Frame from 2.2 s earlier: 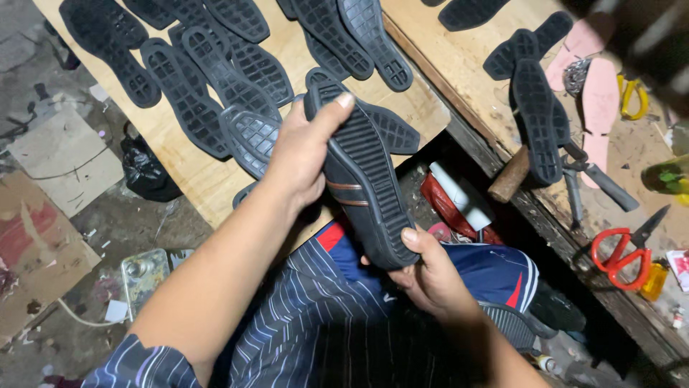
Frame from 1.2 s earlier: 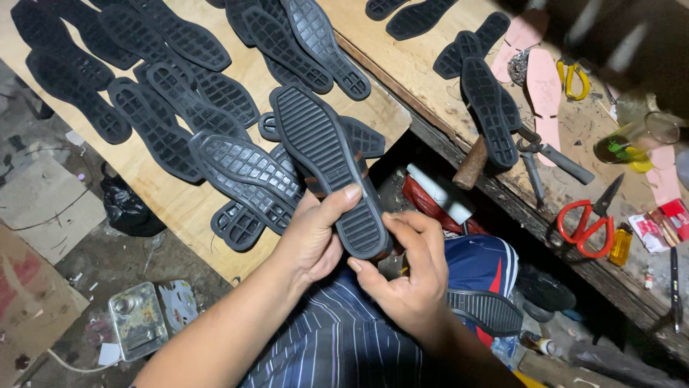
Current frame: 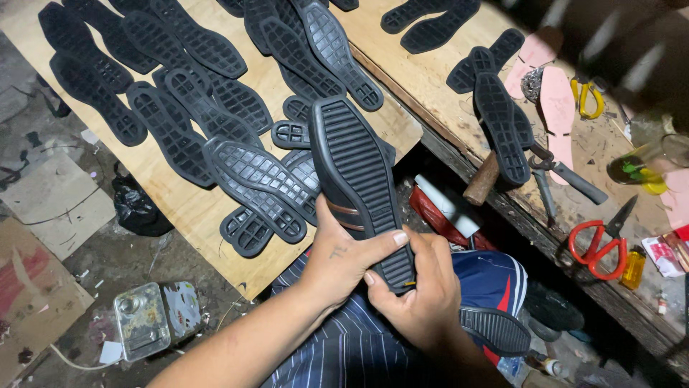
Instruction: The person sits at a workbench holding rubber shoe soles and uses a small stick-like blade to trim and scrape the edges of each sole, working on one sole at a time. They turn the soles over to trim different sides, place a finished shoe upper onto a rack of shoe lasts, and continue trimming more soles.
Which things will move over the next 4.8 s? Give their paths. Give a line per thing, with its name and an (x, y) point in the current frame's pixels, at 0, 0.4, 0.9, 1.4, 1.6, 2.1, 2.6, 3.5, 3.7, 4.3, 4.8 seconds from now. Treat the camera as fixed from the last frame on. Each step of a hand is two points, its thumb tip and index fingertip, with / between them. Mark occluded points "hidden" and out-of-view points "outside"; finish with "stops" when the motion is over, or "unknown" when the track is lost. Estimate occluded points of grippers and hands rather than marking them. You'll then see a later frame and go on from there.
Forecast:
black ribbed rubber sole: (364, 189) (361, 191) (344, 175) (334, 180) (335, 190) (347, 205) (342, 204) (347, 181) (346, 182) (345, 179) (339, 170)
black shoe upper on last: (340, 205) (338, 207) (324, 190) (313, 188) (319, 206) (331, 222) (326, 222) (328, 191) (327, 191) (326, 188) (321, 183)
thin yellow stick tool: (409, 285) (405, 287) (410, 272) (434, 270) (446, 269) (412, 266) (413, 277) (424, 256) (422, 258) (413, 262) (400, 268)
left hand: (397, 234)/(358, 192) (394, 229)/(353, 192) (377, 200)/(355, 186) (357, 199)/(354, 181) (361, 227)/(358, 191) (378, 252)/(368, 200) (373, 251)/(366, 205) (371, 204)/(359, 185) (370, 200)/(358, 185) (371, 198)/(362, 188) (371, 195)/(350, 182)
right hand: (370, 277)/(407, 225) (367, 274)/(402, 227) (371, 270)/(397, 220) (436, 269)/(415, 240) (454, 281)/(442, 251) (408, 277)/(410, 255) (408, 284)/(408, 269) (415, 257)/(414, 253) (412, 259)/(412, 256) (404, 265)/(403, 259) (392, 273)/(392, 262)

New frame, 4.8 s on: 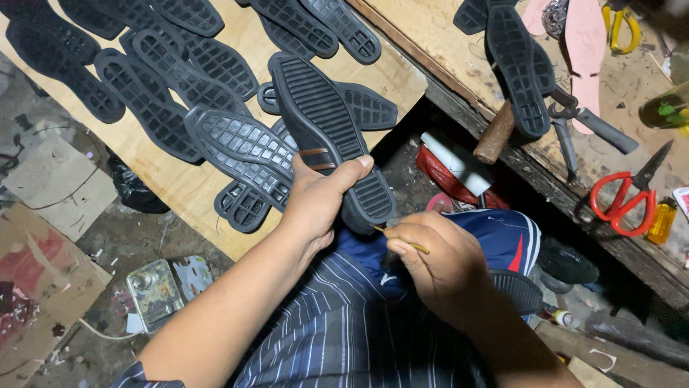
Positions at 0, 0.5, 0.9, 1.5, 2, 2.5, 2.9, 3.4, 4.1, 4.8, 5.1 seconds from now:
black ribbed rubber sole: (332, 135) (333, 133) (338, 139) (336, 147) (362, 161) (360, 182) (353, 197) (369, 181) (358, 195) (347, 211) (346, 211)
black shoe upper on last: (312, 151) (313, 151) (318, 156) (318, 166) (339, 179) (337, 194) (328, 205) (343, 187) (332, 203) (324, 202) (323, 202)
thin yellow stick tool: (402, 239) (386, 236) (380, 229) (387, 242) (387, 224) (391, 220) (393, 217) (394, 194) (397, 210) (391, 224) (389, 231)
left hand: (368, 161)/(345, 147) (371, 165)/(328, 140) (372, 168)/(339, 144) (371, 177)/(331, 153) (389, 207)/(343, 162) (372, 229)/(367, 175) (359, 247)/(346, 173) (376, 228)/(336, 168) (360, 246)/(343, 174) (359, 193)/(347, 158) (356, 193)/(347, 161)
right hand: (393, 245)/(393, 233) (377, 242)/(378, 229) (375, 240)/(372, 224) (395, 257)/(392, 240) (384, 232)/(381, 215) (425, 212)/(416, 196) (365, 226)/(374, 195) (352, 212)/(390, 175) (362, 220)/(377, 182) (356, 246)/(382, 187) (352, 248)/(380, 185)

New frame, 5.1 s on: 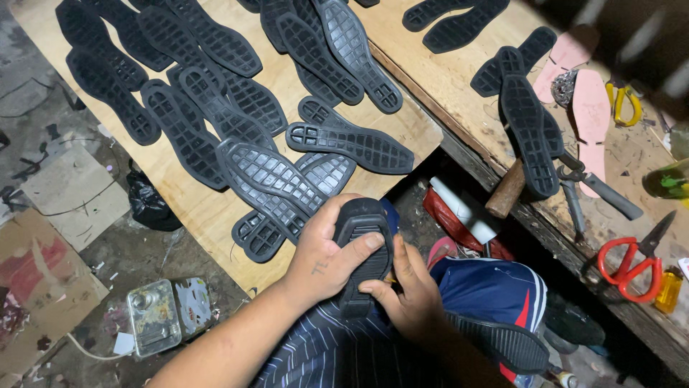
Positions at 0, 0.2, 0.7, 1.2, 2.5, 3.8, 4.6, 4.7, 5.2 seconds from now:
black ribbed rubber sole: (363, 254) (365, 257) (382, 266) (380, 267) (340, 265) (310, 261) (312, 256) (315, 254) (343, 249)
black shoe upper on last: (341, 244) (342, 244) (371, 233) (371, 232) (343, 232) (324, 235) (328, 234) (332, 234) (351, 223)
thin yellow stick tool: (402, 277) (400, 282) (410, 262) (416, 253) (370, 266) (358, 272) (371, 277) (376, 269) (393, 259)
left hand: (376, 240)/(369, 208) (376, 239)/(370, 213) (397, 258)/(390, 227) (396, 259)/(386, 225) (333, 244)/(323, 217) (287, 230)/(283, 211) (278, 212)/(284, 204) (284, 211)/(288, 201) (330, 210)/(325, 196)
right hand: (363, 290)/(397, 232) (370, 291)/(394, 232) (436, 291)/(430, 275) (427, 275)/(427, 262) (380, 306)/(373, 279) (360, 306)/(365, 284) (378, 299)/(379, 287) (384, 292)/(384, 281) (409, 290)/(407, 273)

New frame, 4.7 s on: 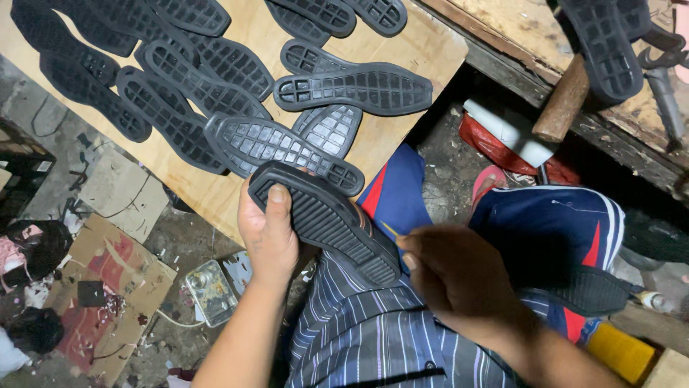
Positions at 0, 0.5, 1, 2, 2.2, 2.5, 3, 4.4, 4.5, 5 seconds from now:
black ribbed rubber sole: (326, 227) (353, 219) (422, 214) (428, 212) (428, 215) (426, 214) (431, 214) (462, 232) (466, 226) (492, 206)
black shoe upper on last: (340, 202) (357, 187) (398, 184) (404, 186) (403, 191) (403, 191) (408, 190) (443, 210) (445, 207) (481, 226)
thin yellow stick tool: (396, 234) (410, 225) (436, 232) (432, 213) (433, 214) (434, 208) (443, 208) (541, 176) (544, 176) hidden
left hand: (278, 189)/(284, 174) (329, 178)/(321, 161) (438, 186)/(416, 147) (441, 188)/(418, 150) (443, 192)/(420, 153) (442, 193)/(421, 157) (449, 191)/(426, 155) (447, 288)/(421, 204) (440, 278)/(422, 203) (451, 233)/(472, 184)
right hand: (409, 259)/(407, 246) (435, 258)/(428, 239) (445, 247)/(448, 230) (447, 238)/(450, 221) (454, 237)/(454, 219) (457, 229)/(457, 213) (465, 230)/(467, 211) (509, 180)/(504, 169) (515, 171)/(512, 168) (564, 195)/(553, 209)

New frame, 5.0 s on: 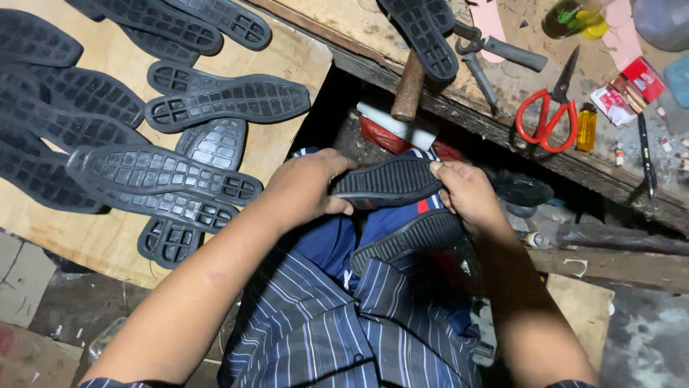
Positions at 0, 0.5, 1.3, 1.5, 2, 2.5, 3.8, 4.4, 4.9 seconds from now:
black ribbed rubber sole: (377, 182) (370, 181) (377, 201) (374, 211) (379, 217) (371, 214) (378, 214) (375, 215) (370, 217)
black shoe upper on last: (372, 202) (367, 201) (366, 184) (369, 190) (371, 196) (367, 195) (376, 194) stops
thin yellow stick tool: hidden hidden (446, 181) (449, 190) (455, 202) (401, 218) (450, 204) (458, 203) (414, 214)
left hand: (346, 212)/(353, 165) (333, 207)/(344, 173) (351, 217)/(346, 194) (353, 229)/(348, 178) (380, 225)/(350, 184) (379, 223)/(346, 183) (377, 225)/(359, 187) (407, 218)/(379, 173) (399, 216)/(379, 176)
right hand: (430, 161)/(426, 174) (429, 160)/(424, 173) (428, 182)/(422, 171) (430, 192)/(425, 176) (436, 204)/(437, 181) (406, 228)/(399, 220) (429, 205)/(434, 180) (432, 209)/(438, 185) (416, 219)/(410, 210)

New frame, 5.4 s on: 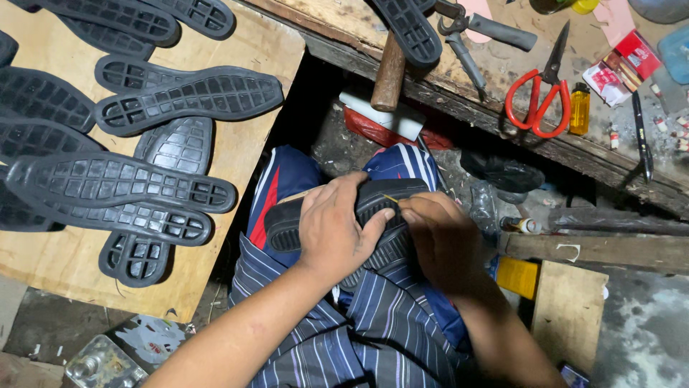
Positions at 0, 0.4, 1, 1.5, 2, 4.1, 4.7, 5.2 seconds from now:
black ribbed rubber sole: (351, 218) (352, 217) (353, 218) (355, 218) (402, 272) hidden hidden hidden
black shoe upper on last: (361, 193) (363, 192) (367, 192) (367, 191) (370, 206) hidden hidden hidden
thin yellow stick tool: (401, 204) (429, 197) (409, 202) (444, 214) hidden hidden hidden outside
left hand: (388, 214)/(364, 176) (388, 213)/(371, 183) (389, 214)/(372, 184) (390, 216)/(371, 183) (352, 229)/(363, 181) unknown
right hand: (410, 214)/(407, 205) (447, 210)/(443, 203) (425, 213)/(417, 206) (459, 203)/(451, 192) (467, 252)/(459, 249) unknown

